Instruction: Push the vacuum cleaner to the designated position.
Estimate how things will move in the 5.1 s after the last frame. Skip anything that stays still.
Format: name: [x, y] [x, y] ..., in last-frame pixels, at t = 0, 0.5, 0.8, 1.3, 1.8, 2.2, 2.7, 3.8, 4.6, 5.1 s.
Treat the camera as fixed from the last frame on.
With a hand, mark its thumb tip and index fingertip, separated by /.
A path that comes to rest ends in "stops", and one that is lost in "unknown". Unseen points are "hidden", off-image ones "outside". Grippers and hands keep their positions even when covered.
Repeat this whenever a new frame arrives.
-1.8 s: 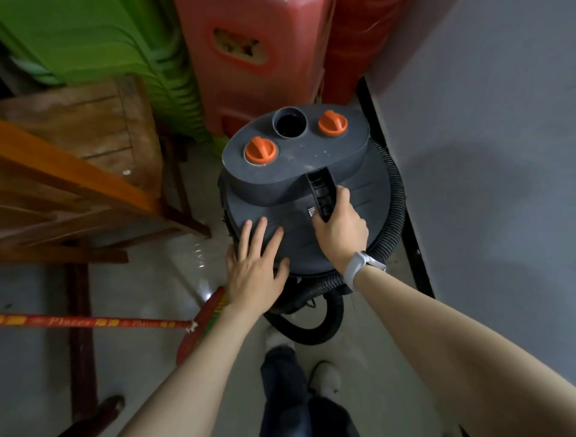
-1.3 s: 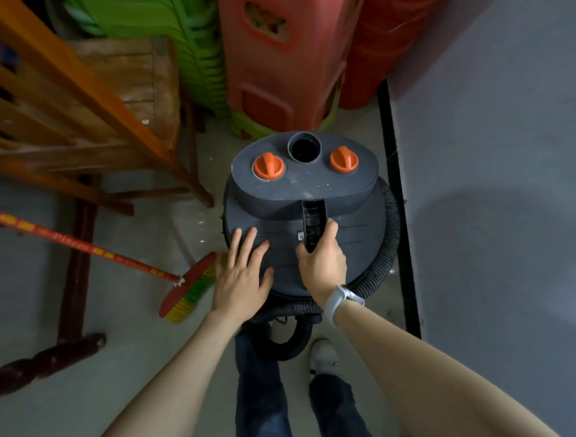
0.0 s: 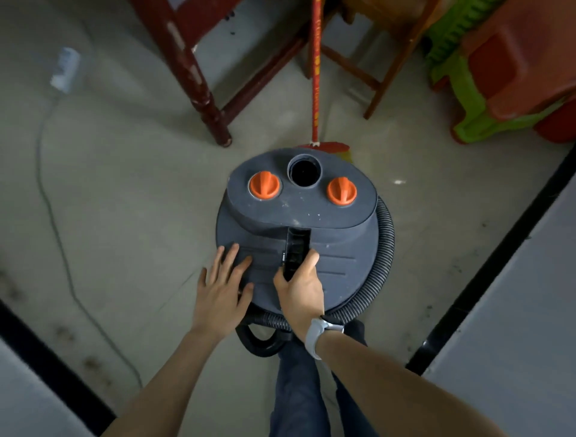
grey canister vacuum cleaner with orange knobs: [300, 230] [215, 243] [182, 240] [175, 234] [115, 197] [78, 159] [2, 92] outside outside outside
black ribbed vacuum hose: [382, 266] [304, 267] [239, 315] [224, 310] [126, 287] [7, 217] outside outside outside outside
left hand: [250, 283]/[248, 260] [179, 312]/[166, 293] [183, 288]/[168, 273] [170, 288]/[144, 264] [73, 209]/[48, 194] [94, 203]/[65, 183] outside outside outside outside
right hand: [281, 265]/[299, 256] [195, 283]/[216, 268] [197, 249]/[198, 240] [198, 246]/[194, 211] [181, 231]/[147, 165] [119, 217]/[110, 146] [92, 149]/[57, 101] outside outside outside

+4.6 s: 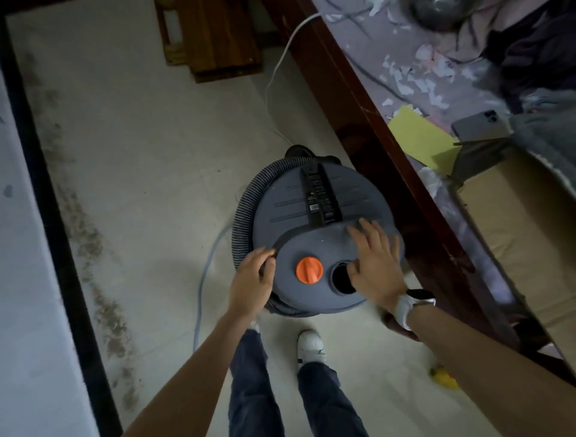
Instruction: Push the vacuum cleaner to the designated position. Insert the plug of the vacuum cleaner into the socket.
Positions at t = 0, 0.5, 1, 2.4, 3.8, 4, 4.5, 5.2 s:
black power cord with plug: hidden hidden hidden [372, 375] outside [162, 391] outside outside
black ribbed vacuum hose: [245, 212] [258, 187] [270, 172] [246, 218] stops
left hand: [271, 257]/[271, 247] [254, 200]/[252, 192] [267, 187]/[266, 185] [320, 352]/[316, 354] [182, 404]/[177, 418] [65, 360]/[61, 369] outside outside
right hand: [353, 260]/[351, 229] [291, 233]/[301, 209] [290, 230]/[301, 209] [419, 395]/[416, 402] outside/[316, 436] [236, 389]/[247, 383] outside [80, 20]/[88, 36]

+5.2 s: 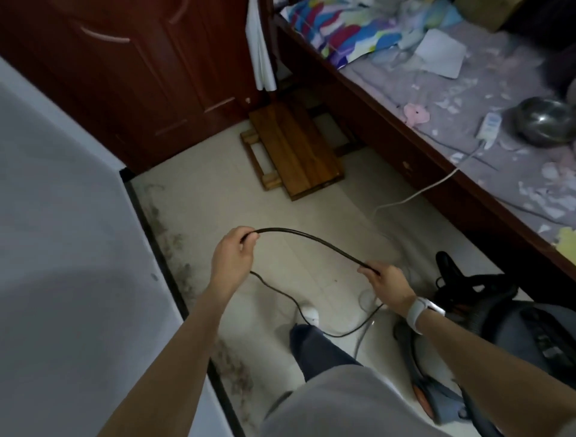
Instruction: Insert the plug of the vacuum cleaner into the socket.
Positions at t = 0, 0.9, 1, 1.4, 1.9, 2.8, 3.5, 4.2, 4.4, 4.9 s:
black power cord with plug: [306, 235] [386, 182] [390, 194] [395, 238] [408, 268] [409, 272] [401, 270] [396, 261] [393, 258] [401, 215]
left hand: [250, 234]/[255, 235] [372, 161]/[372, 167] [376, 179]/[376, 187] [397, 218]/[395, 221] [406, 252]/[407, 253] [404, 254]/[405, 256] [403, 258]/[404, 261] [398, 252]/[394, 251] [394, 248]/[398, 250] [424, 254]/[432, 259]
right hand: [361, 270]/[362, 276] [380, 224]/[373, 226] [383, 229]/[375, 232] [375, 264]/[379, 263] [392, 279]/[393, 281] [396, 283]/[397, 285] [391, 280]/[392, 282] [384, 266]/[385, 268] [384, 267]/[388, 269] [411, 279]/[412, 278]

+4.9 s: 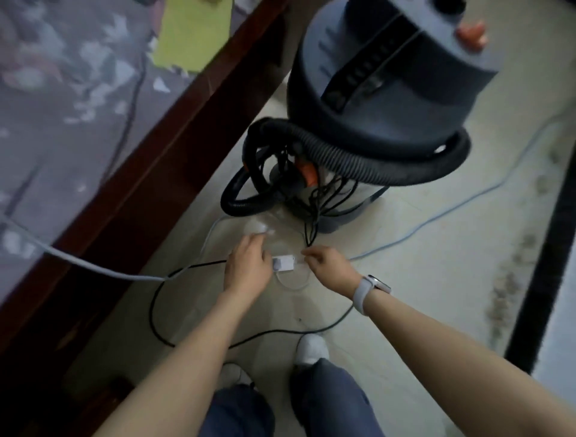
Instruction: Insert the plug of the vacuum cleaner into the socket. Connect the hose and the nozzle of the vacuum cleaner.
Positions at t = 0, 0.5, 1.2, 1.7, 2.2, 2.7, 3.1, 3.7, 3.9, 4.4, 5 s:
black ribbed vacuum hose: [369, 169] [369, 169] [369, 169] [417, 181] [445, 145] [469, 73] [462, 47] [347, 79] [359, 100] outside [497, 312]
left hand: [264, 247]/[264, 230] [361, 157]/[356, 140] [503, 13]/outside [469, 33]/[438, 27] [467, 35]/[437, 30] outside/[469, 9] [506, 55]/[464, 69] [358, 116]/[335, 109] [374, 164]/[337, 143] outside outside
right hand: [309, 255]/[301, 250] [456, 183]/[438, 179] [538, 102]/[517, 107] [443, 109]/[433, 124] [473, 67]/[470, 81] outside outside outside outside unknown

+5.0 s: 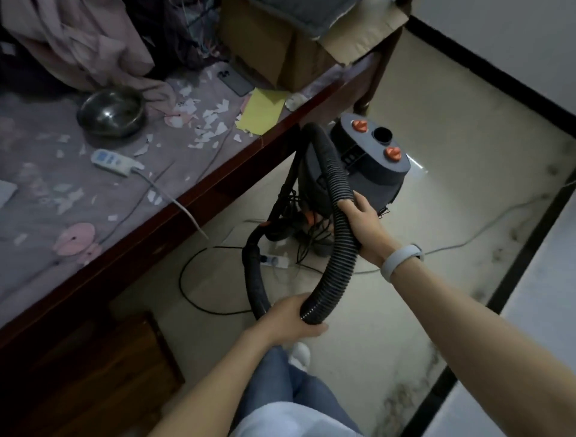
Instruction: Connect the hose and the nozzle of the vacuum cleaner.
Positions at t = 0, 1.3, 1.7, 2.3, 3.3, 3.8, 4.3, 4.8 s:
black ribbed vacuum hose: [343, 252] [187, 365] [242, 433] [332, 411] [402, 316] [201, 408] outside outside
left hand: [327, 327]/[316, 321] [202, 386]/[228, 379] [250, 355]/[264, 371] [286, 292]/[297, 289] [329, 335]/[312, 340] [242, 300]/[239, 326] outside outside
right hand: [337, 201]/[341, 189] [233, 415]/[233, 435] outside [435, 417]/[425, 406] [510, 240]/[489, 233] [187, 416]/[219, 350] outside outside

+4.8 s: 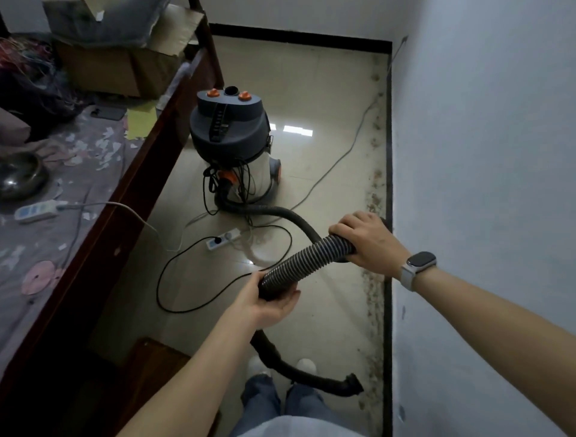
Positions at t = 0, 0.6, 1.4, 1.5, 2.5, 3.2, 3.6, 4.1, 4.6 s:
black ribbed vacuum hose: [304, 262] [334, 264] [347, 232] [344, 220] outside outside outside outside [304, 33]
left hand: [278, 269]/[291, 279] [309, 248]/[320, 266] [310, 249]/[291, 199] [298, 219]/[282, 151] outside outside outside outside [312, 41]/[299, 42]
right hand: [340, 255]/[330, 232] [338, 255]/[328, 249] [326, 217]/[326, 203] [320, 215]/[312, 188] outside [370, 13]/[376, 3] outside outside/[311, 7] [293, 12]/[295, 23]

